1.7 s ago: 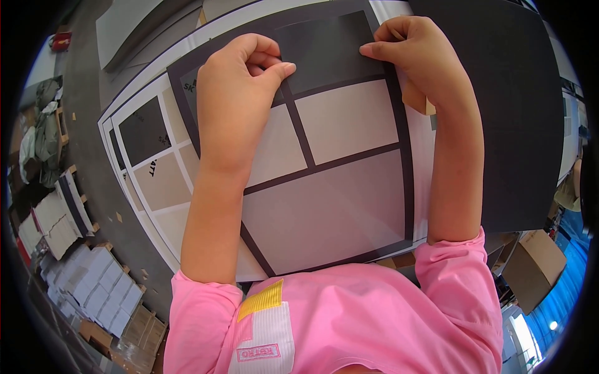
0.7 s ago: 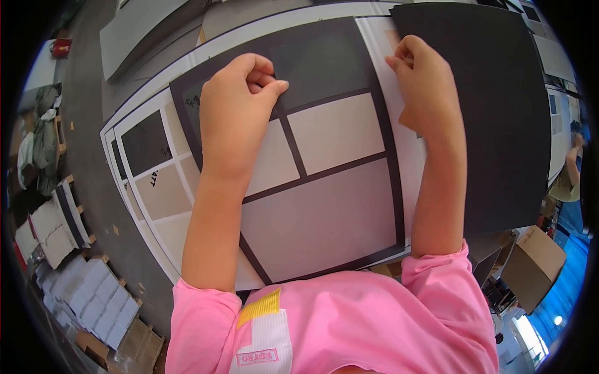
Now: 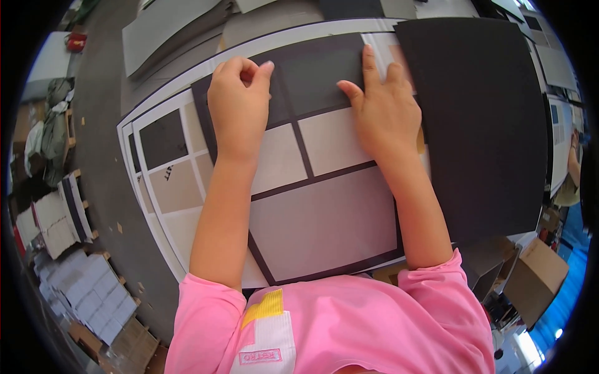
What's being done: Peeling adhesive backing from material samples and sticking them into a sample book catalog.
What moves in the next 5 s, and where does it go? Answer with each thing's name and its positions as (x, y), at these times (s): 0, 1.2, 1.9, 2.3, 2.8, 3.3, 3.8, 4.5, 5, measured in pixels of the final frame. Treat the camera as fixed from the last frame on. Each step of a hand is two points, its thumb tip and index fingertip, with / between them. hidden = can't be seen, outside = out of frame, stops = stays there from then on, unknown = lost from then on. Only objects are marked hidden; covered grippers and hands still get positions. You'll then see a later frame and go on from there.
sample book with black and white pages: (311, 180) (331, 167) (397, 297) (462, 266) (402, 231) (321, 272) (275, 257) stops
small brown backing paper: (420, 140) hidden (499, 270) (479, 248) (494, 215) (466, 241) (449, 254) hidden hidden
large gray sample sheet: hidden (160, 23) (160, 23) (160, 23) (160, 23) (160, 23) (160, 23) (139, 52) (270, 289)
left hand: (265, 64)/(254, 78) (374, 262)/(407, 245) outside/(115, 352) (338, 313)/(367, 220) (185, 258)/(182, 221) (233, 367)/(225, 293) (198, 22)/(188, 7) (214, 25)/(197, 24) (331, 261)/(330, 244)
right hand: (340, 83)/(372, 51) (527, 218)/(542, 223) (535, 245)/(547, 240) (519, 221)/(523, 222) (525, 201)/(525, 196) (507, 201)/(506, 208) (480, 248)/(471, 243) (493, 214)/(513, 205) (336, 248)/(338, 252)

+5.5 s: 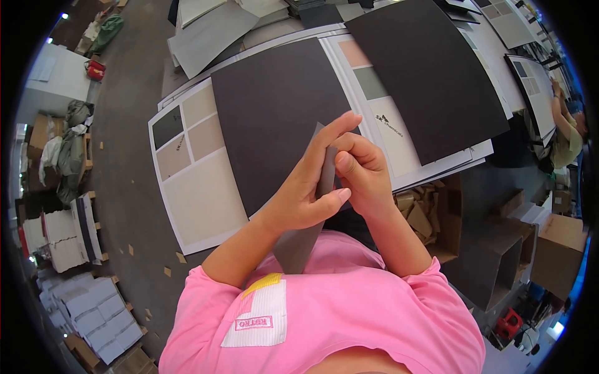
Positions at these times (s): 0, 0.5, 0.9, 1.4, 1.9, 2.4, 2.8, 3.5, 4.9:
large gray sample sheet: (307, 220) (309, 236) (309, 242) (310, 247) (303, 200) (362, 217) (391, 218) (433, 195) (290, 171)
large brown backing paper: hidden hidden hidden hidden hidden (390, 163) (404, 193) (478, 220) hidden
left hand: (342, 195)/(348, 117) (343, 198)/(348, 118) (346, 205)/(352, 121) (347, 205)/(357, 130) (350, 199)/(376, 139) (354, 193)/(376, 180) (357, 180)/(362, 180) (379, 147)/(369, 137) (252, 194)/(243, 184)
right hand: (336, 154)/(333, 162) (327, 149)/(334, 161) (327, 151)/(333, 163) (350, 157)/(341, 155) (369, 176)/(355, 166) (412, 152)/(403, 158) (436, 173)/(426, 176) (424, 217)/(419, 215) (365, 159)/(366, 145)

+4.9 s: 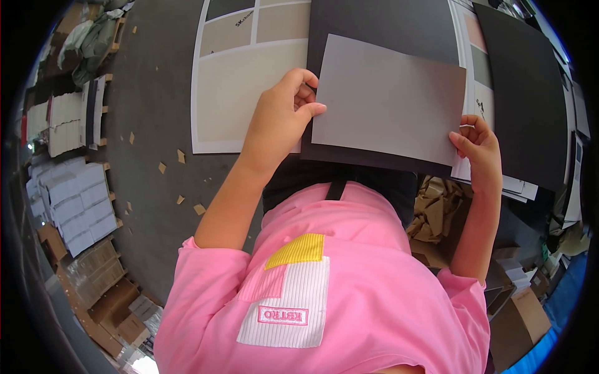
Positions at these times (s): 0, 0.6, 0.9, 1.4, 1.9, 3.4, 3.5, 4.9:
right hand: (452, 134)/(456, 121) (454, 135)/(457, 123) (453, 135)/(457, 124) (452, 135)/(459, 129) (450, 136)/(456, 129) (442, 135)/(449, 127) (443, 135)/(450, 126) (374, 142)/(384, 86)

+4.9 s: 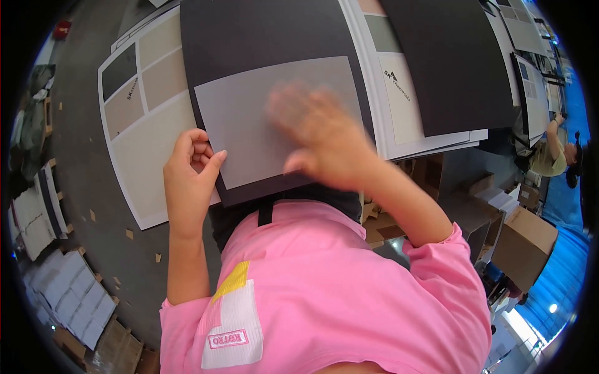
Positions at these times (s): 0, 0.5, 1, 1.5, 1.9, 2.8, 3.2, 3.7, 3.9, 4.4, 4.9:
large gray sample sheet: (276, 120) (289, 134) stops
small light beige sample: hidden hidden outside outside outside (308, 125) (325, 154) (328, 161) (327, 158) (334, 167) (317, 157)
left hand: (222, 154)/(208, 141) (178, 146)/(173, 138) outside outside outside (322, 154)/(331, 56) (338, 173)/(331, 58) (342, 184)/(344, 72) (342, 187)/(353, 79) (355, 200)/(351, 76) (328, 182)/(331, 68)
right hand: (283, 166)/(273, 105) (236, 197)/(211, 148) (211, 152)/(199, 100) (299, 160)/(297, 112) (297, 158)/(295, 107) (356, 119)/(319, 108) (352, 141)/(332, 147) (347, 162)/(337, 158) (327, 158)/(338, 157) (350, 199)/(347, 169) (343, 146)/(338, 141)

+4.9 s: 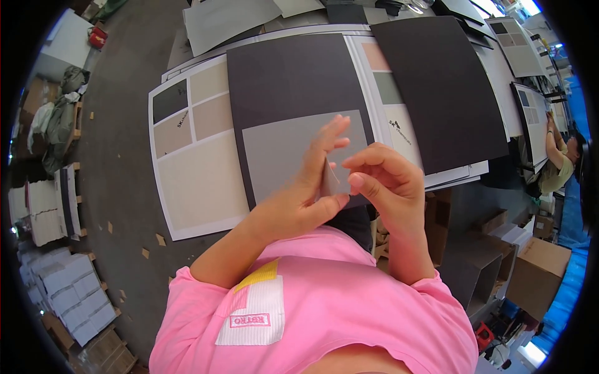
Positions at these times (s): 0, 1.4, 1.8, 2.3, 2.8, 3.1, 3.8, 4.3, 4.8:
small light beige sample: (330, 180) (304, 122) (284, 103) (260, 97) (259, 97) (259, 98) (262, 99) stops
small brown backing paper: hidden (426, 140) (359, 142) (330, 119) (329, 117) (330, 117) (327, 122) (323, 125) hidden
left hand: (340, 203)/(342, 122) (267, 132)/(254, 118) (255, 115)/(249, 109) (242, 105)/(238, 102) stops
right hand: (349, 176)/(346, 172) (454, 104)/(446, 107) (331, 106)/(336, 112) (296, 98)/(307, 103) (297, 99)/(307, 103) (298, 100)/(306, 103) (297, 101)/(306, 106) (297, 101)/(305, 106) (299, 99)/(323, 97)

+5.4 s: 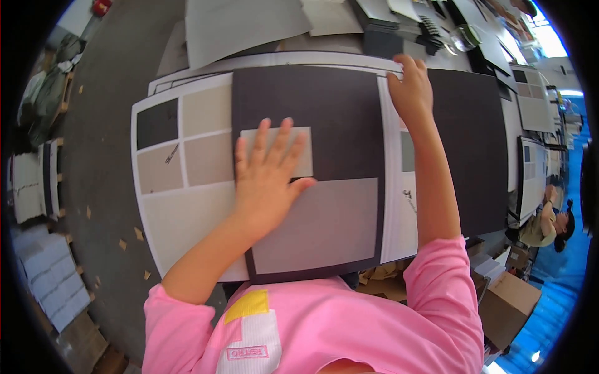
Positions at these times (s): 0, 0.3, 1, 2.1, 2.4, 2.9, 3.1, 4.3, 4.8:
small brown backing paper: hidden hidden (342, 223) (361, 263) (373, 265) (379, 273) (371, 261) (371, 182) (346, 131)
small charcoal sample: (382, 42) (380, 38) (284, 166) (341, 259) (340, 257) (323, 222) (329, 230) (292, 121) (277, 94)
left hand: (308, 180)/(300, 133) (296, 174)/(273, 126) (324, 196)/(228, 85) (366, 295)/(372, 198) (372, 281)/(372, 194) (344, 238)/(356, 187) (350, 246)/(362, 195) (244, 120)/(236, 113) (249, 97)/(242, 92)
right hand: (390, 74)/(397, 61) (379, 20)/(380, 6) (315, 168)/(318, 165) (347, 228)/(348, 232) (362, 234)/(356, 234) (349, 233)/(344, 229) (357, 220)/(353, 224) (337, 147)/(345, 137) (310, 96)/(324, 104)

